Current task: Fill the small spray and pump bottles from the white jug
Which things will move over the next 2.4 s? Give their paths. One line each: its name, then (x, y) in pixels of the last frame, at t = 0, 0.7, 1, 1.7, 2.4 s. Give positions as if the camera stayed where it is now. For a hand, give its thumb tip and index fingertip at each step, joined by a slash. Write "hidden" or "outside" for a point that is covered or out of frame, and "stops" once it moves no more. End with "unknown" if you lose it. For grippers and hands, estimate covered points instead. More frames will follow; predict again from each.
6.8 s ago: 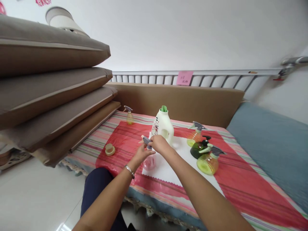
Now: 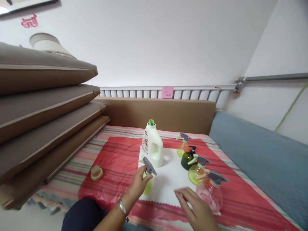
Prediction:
right hand: (172, 187)/(166, 185) (145, 167)/(149, 167) (143, 168)/(147, 167) (144, 167)/(148, 167) (150, 170)/(149, 172)

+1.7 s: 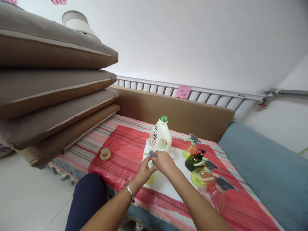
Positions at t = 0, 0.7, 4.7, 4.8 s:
grey and pale green spray head with tube: (153, 156) (155, 159) (135, 158) (135, 158)
white jug with green spout: (161, 136) (161, 136) hidden (197, 198)
left hand: (157, 166)/(156, 159) (159, 171)/(158, 161) (155, 183)/(155, 167) (155, 183)/(156, 166)
right hand: (152, 157)/(156, 158) (158, 161)/(157, 162) unknown

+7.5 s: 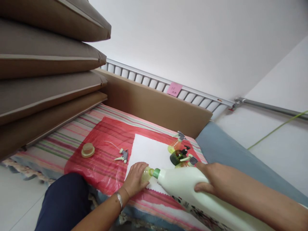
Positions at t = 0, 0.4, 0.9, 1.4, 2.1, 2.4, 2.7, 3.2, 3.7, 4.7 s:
small yellow spray bottle: (146, 174) (146, 174) (146, 173) (146, 173) (146, 173) (146, 173) (146, 173) (146, 173) (146, 173) (143, 169)
white jug with green spout: (202, 196) (203, 195) (205, 194) (205, 193) (205, 190) (204, 189) (204, 187) (204, 184) (200, 181) (191, 173)
left hand: (146, 183)/(149, 166) (145, 182)/(148, 166) (145, 182)/(148, 166) (146, 181)/(149, 166) (146, 181)/(148, 165) (146, 181)/(148, 165) (146, 181)/(148, 165) (146, 182)/(149, 166) (146, 181)/(149, 165) (144, 176)/(144, 161)
right hand: (197, 186)/(199, 178) (196, 185)/(202, 178) (193, 181)/(198, 174) (194, 179)/(198, 174) (190, 174)/(194, 168) (189, 172)/(194, 167) (189, 171)/(192, 164) (188, 169)/(190, 163) (184, 166)/(187, 162) (175, 160)/(177, 154)

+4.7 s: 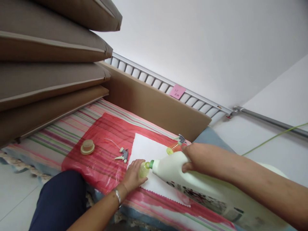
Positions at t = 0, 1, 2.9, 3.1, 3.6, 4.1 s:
small yellow spray bottle: (144, 170) (141, 172) hidden (141, 164) (141, 168) (142, 170)
grey and pale green spray head with tube: (124, 155) (124, 155) (154, 150) (176, 168) (191, 163) (153, 159)
white jug with green spout: (207, 184) (160, 138) (153, 134) stops
right hand: (185, 166)/(186, 160) (169, 138)/(169, 140) (152, 153)/(151, 154) (176, 168)/(172, 167) (195, 166)/(190, 160) (157, 160)/(156, 159)

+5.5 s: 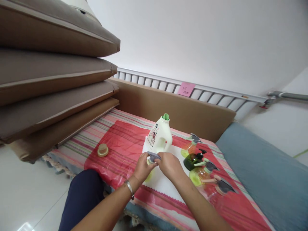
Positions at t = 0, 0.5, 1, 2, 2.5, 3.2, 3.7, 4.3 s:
grey and pale green spray head with tube: (153, 157) (154, 156) (152, 155) (153, 156) (152, 155) (152, 155) (151, 155) (159, 165)
left hand: (157, 163)/(154, 157) (156, 164)/(154, 156) (155, 165)/(154, 158) (154, 165)/(154, 155) (155, 163)/(154, 157) (154, 164)/(153, 157) (154, 167)/(151, 158) (156, 176)/(159, 165)
right hand: (157, 159)/(158, 161) (157, 159)/(158, 161) (156, 159)/(158, 160) (155, 158)/(157, 159) (156, 158)/(157, 159) (155, 158)/(156, 159) (153, 159)/(154, 156) (162, 165)/(155, 160)

